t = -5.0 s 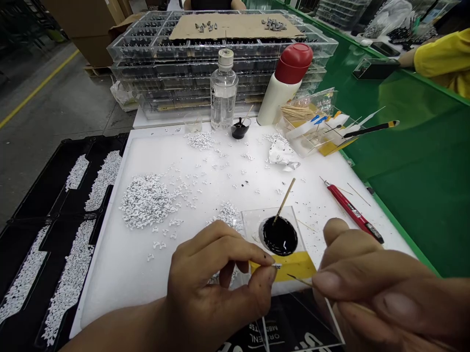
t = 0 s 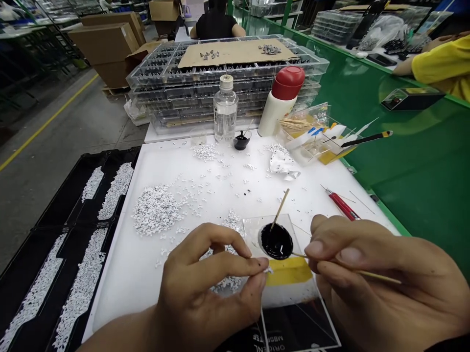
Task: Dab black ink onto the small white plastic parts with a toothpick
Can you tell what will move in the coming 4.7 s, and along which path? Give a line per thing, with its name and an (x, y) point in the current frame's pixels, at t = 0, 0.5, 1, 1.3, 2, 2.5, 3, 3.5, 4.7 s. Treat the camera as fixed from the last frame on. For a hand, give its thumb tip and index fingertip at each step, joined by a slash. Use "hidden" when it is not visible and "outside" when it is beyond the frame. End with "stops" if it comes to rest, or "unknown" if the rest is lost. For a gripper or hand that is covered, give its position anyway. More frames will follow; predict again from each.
ink-tipped toothpick: hidden (337, 273) (321, 257) (322, 258) (327, 260) (328, 260) (318, 277) (316, 278) (316, 282)
left hand: (246, 261)/(261, 270) (245, 257)/(258, 267) (282, 273)/(271, 264) (251, 259)/(258, 269) (250, 254)/(260, 264) (251, 255)/(259, 265) (250, 258)/(255, 266) stops

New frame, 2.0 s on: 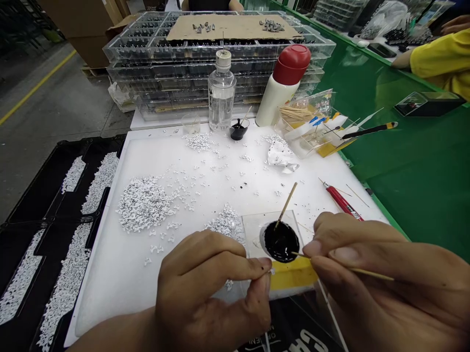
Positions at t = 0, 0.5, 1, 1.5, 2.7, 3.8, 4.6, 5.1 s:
ink-tipped toothpick: (342, 266) (344, 267) (339, 294) (336, 294) (338, 301) (362, 288) (349, 297) (341, 304)
left hand: (250, 257)/(262, 269) (250, 257)/(261, 271) (250, 261)/(256, 272) stops
right hand: (296, 260)/(328, 259) (295, 259)/(324, 262) (293, 292)/(327, 287) (300, 307)/(323, 288) (299, 307)/(304, 289) (288, 315)/(344, 280) unknown

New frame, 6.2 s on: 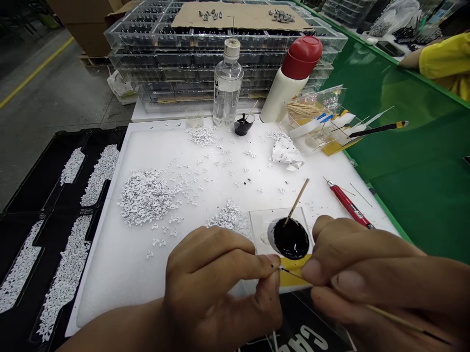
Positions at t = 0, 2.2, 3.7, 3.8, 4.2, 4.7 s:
ink-tipped toothpick: (364, 305) hidden (360, 272) (354, 267) (350, 264) (380, 295)

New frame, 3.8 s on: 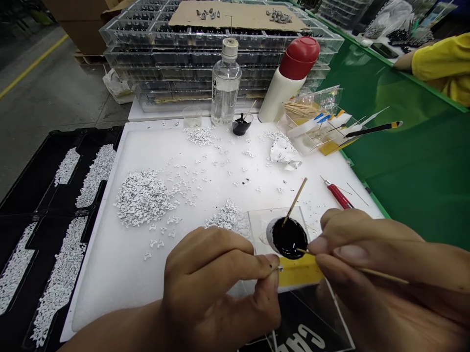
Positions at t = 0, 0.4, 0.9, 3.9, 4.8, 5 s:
ink-tipped toothpick: (352, 266) (349, 263) (379, 293) (360, 242) hidden hidden
thin plain toothpick: hidden hidden hidden (312, 224) (349, 227) (358, 227)
left hand: (256, 257)/(266, 272) (253, 255)/(264, 270) (254, 260)/(265, 274) (252, 257)/(267, 272) (261, 255)/(281, 277) (262, 258)/(282, 271)
right hand: (298, 269)/(337, 263) (292, 263)/(331, 257) (302, 291)/(358, 273) (317, 227)/(317, 224) (309, 215)/(309, 215) (340, 224)/(340, 217)

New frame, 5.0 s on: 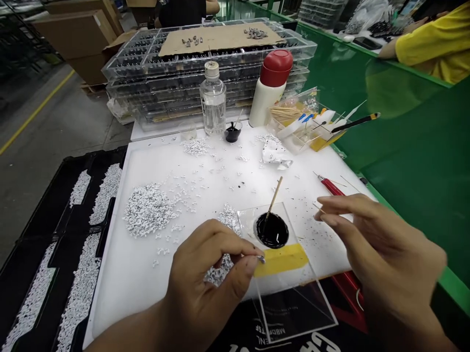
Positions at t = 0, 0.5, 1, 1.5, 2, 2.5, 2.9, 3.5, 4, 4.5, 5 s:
thin plain toothpick: (334, 216) (318, 276) (307, 270) (305, 269) (305, 266) (301, 266) (301, 267) (301, 266) (301, 265) (300, 265) (297, 264)
right hand: (321, 215)/(317, 208) (287, 261)/(298, 276) (275, 262)/(285, 278) (268, 281)/(284, 273) (273, 265)/(284, 274) (272, 268)/(286, 277) (272, 267)/(285, 278) (272, 270)/(285, 279) (275, 268)/(281, 274) (270, 269)/(277, 274) (271, 268)/(275, 270)

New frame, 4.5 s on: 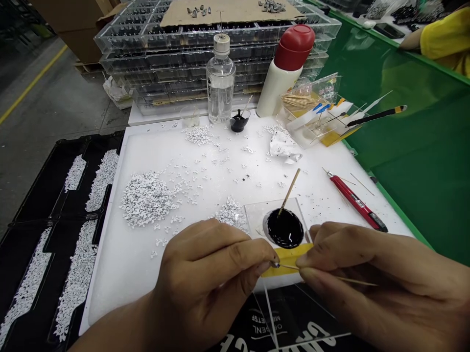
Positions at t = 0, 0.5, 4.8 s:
left hand: (254, 249)/(273, 257) (256, 248)/(276, 260) (221, 288)/(199, 248)
right hand: (293, 278)/(296, 281) (296, 278)/(294, 276) (309, 248)/(300, 240)

